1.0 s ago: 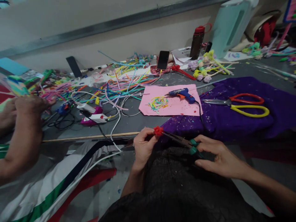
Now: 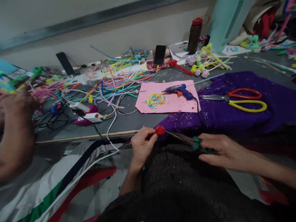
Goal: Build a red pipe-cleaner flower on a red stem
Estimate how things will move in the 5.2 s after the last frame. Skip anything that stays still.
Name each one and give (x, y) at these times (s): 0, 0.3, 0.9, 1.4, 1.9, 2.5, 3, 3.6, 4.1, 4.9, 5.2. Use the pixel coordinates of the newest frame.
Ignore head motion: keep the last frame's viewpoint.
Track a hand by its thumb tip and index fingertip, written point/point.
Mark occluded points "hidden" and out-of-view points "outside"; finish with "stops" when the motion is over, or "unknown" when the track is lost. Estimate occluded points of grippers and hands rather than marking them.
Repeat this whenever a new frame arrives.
red pipe-cleaner flower with stem: (160, 131) (161, 131) (151, 129) (154, 131) (156, 130) (158, 130) (159, 130) (160, 132) (162, 131) (158, 132) (158, 132)
green-handled long-nose pliers: (196, 144) (196, 143) (193, 146) (190, 147) (191, 145) (191, 144) (192, 144) (193, 144) (194, 144) (193, 147) (192, 147)
right hand: (202, 158)/(211, 159) (203, 157)/(211, 159) (200, 162)/(209, 162) (197, 163)/(202, 162) (196, 160)/(203, 160) (197, 159)/(204, 159) (196, 158)/(203, 159) (198, 159)/(203, 158) (199, 159)/(204, 159) (201, 164)/(206, 162) (199, 164)/(204, 162)

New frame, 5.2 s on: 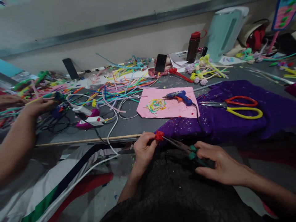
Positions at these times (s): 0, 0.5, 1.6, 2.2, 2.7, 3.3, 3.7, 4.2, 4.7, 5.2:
red pipe-cleaner flower with stem: (159, 136) (159, 136) (149, 134) (147, 131) (148, 131) (150, 131) (150, 132) (154, 131) (157, 133) (157, 134)
green-handled long-nose pliers: (192, 152) (192, 151) (186, 153) (185, 152) (181, 149) (181, 149) (182, 151) (182, 150) (186, 150) (186, 149)
left hand: (157, 139)/(158, 138) (156, 141)/(157, 138) (153, 139)/(150, 138) (149, 134)/(149, 136) (151, 134)/(151, 136) (152, 135)/(152, 137) (153, 136)/(152, 139) (155, 137)/(155, 139) (156, 138)/(157, 139) (157, 138)/(157, 139)
right hand: (199, 169)/(204, 167) (199, 168)/(205, 167) (191, 170)/(196, 169) (190, 168)/(195, 168) (185, 166)/(190, 165) (186, 167)/(192, 166) (186, 167)/(191, 166) (187, 166)/(192, 166) (191, 165)/(197, 167) (194, 162)/(198, 163)

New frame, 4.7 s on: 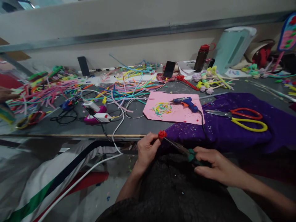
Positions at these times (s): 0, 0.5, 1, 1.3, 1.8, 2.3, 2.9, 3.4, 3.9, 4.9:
green-handled long-nose pliers: (191, 155) (192, 153) (197, 157) (192, 158) (191, 158) (191, 158) (191, 158) (194, 157) stops
left hand: (161, 140)/(162, 141) (162, 140)/(162, 141) (160, 139)/(158, 142) (161, 139)/(160, 141) (162, 139)/(161, 140) (162, 140)/(163, 139) (164, 142)/(163, 144) (167, 143)/(165, 145) stops
right hand: (196, 170)/(201, 172) (200, 166)/(202, 168) (207, 182)/(210, 175) (202, 180)/(204, 174) (201, 178)/(204, 174) (199, 177)/(202, 174) (199, 177)/(203, 175) (203, 176)/(206, 173) (201, 175)/(206, 172) (202, 173)/(205, 171)

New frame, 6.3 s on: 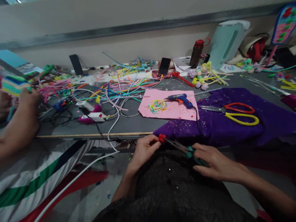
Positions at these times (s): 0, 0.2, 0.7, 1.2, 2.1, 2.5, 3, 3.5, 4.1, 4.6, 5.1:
red pipe-cleaner flower with stem: (162, 138) (162, 139) (164, 139) (162, 136) (162, 134) (163, 135) (165, 135) (164, 133) (158, 134) stops
green-handled long-nose pliers: (189, 152) (190, 153) (192, 154) (195, 150) (186, 153) (186, 153) (191, 154) (189, 152) (193, 154) (188, 155) (190, 156)
right hand: (197, 167)/(199, 166) (197, 169)/(201, 168) (200, 168)/(206, 169) (204, 168)/(211, 165) (191, 172)/(192, 166) (192, 169)/(195, 167) (198, 170)/(204, 171) (196, 170)/(203, 166) (200, 171)/(207, 170) (195, 172)/(201, 170) (196, 173)/(202, 171)

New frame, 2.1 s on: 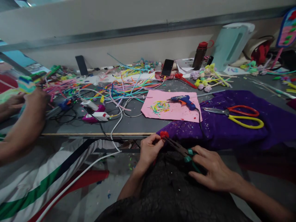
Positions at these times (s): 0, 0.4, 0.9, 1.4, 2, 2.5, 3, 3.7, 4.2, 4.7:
red pipe-cleaner flower with stem: (164, 135) (165, 135) (167, 136) (167, 134) (161, 134) (163, 135) (161, 134) (159, 132) (160, 133) (162, 134)
green-handled long-nose pliers: (188, 155) (188, 155) (194, 156) (191, 154) (196, 155) (191, 156) (192, 157) (192, 156) (190, 155) (189, 155)
right hand: (193, 174)/(194, 168) (194, 171)/(197, 169) (201, 172)/(207, 173) (199, 172)/(206, 169) (203, 173)/(210, 172) (198, 174)/(203, 172) (199, 175)/(204, 173) (198, 174)/(204, 173) (195, 173)/(201, 171) (195, 171)/(200, 171)

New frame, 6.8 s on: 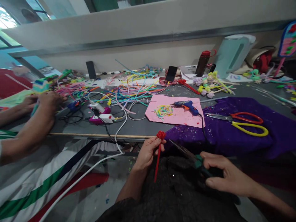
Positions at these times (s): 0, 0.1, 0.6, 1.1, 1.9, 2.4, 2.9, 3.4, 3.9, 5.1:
red pipe-cleaner flower with stem: (160, 136) (162, 137) (164, 139) (166, 142) (167, 142) (167, 143) (167, 144) (168, 143) (162, 138) (165, 142)
left hand: (162, 139)/(165, 143) (162, 140)/(165, 145) (164, 143)/(167, 148) (165, 146)/(166, 154) (165, 147)/(165, 153) (165, 146)/(167, 150) (166, 147)/(169, 147) (165, 146)/(169, 146) (163, 141)/(165, 146) (165, 146)/(166, 154)
right hand: (206, 181)/(213, 179) (205, 181)/(212, 178) (204, 182)/(209, 179) (204, 182)/(209, 179) (204, 182)/(209, 178) (207, 182)/(211, 179) (208, 181)/(213, 182) (212, 175)/(213, 178) (211, 190)/(212, 182) (208, 185)/(210, 183)

